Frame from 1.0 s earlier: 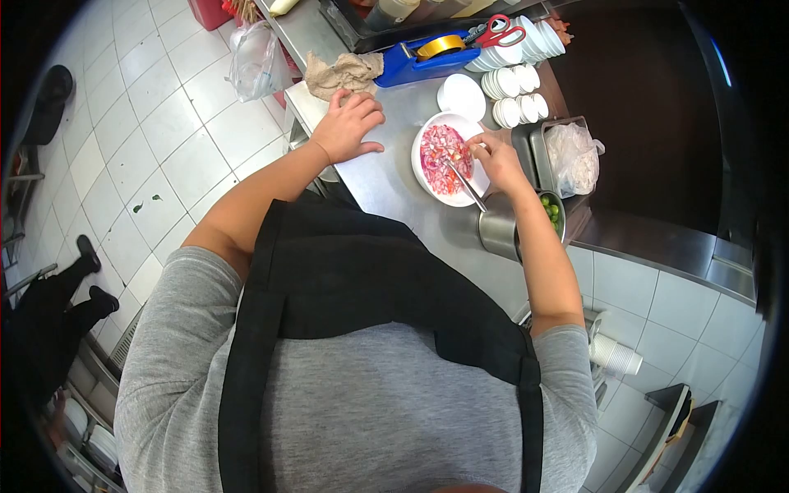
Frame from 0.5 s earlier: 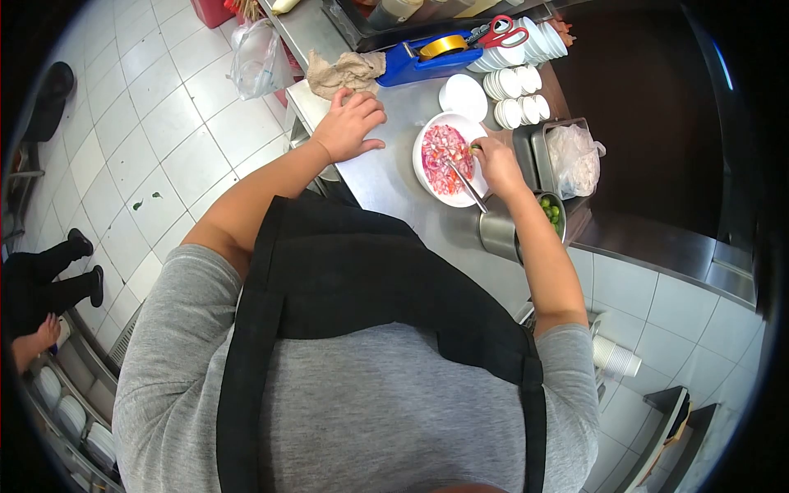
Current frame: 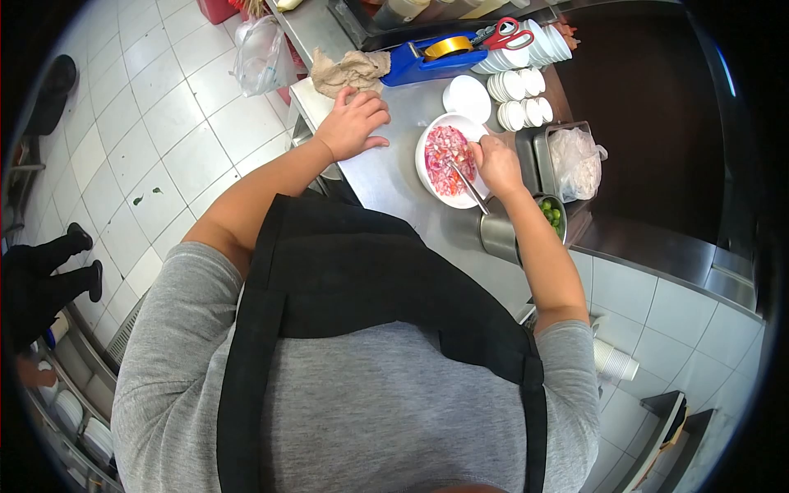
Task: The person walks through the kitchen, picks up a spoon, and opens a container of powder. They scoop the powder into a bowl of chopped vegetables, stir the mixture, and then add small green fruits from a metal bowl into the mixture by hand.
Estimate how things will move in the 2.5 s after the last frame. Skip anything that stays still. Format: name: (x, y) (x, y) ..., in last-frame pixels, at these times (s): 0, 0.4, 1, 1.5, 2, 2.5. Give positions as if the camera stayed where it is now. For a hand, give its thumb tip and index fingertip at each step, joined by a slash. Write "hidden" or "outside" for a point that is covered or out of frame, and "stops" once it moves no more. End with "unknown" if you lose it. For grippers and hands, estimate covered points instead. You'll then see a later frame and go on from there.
right hand: (471, 146)/(483, 150) (471, 141)/(479, 151) (527, 129)/(525, 137) (479, 159)/(478, 151) (550, 138)/(552, 134) (551, 240)/(553, 243)

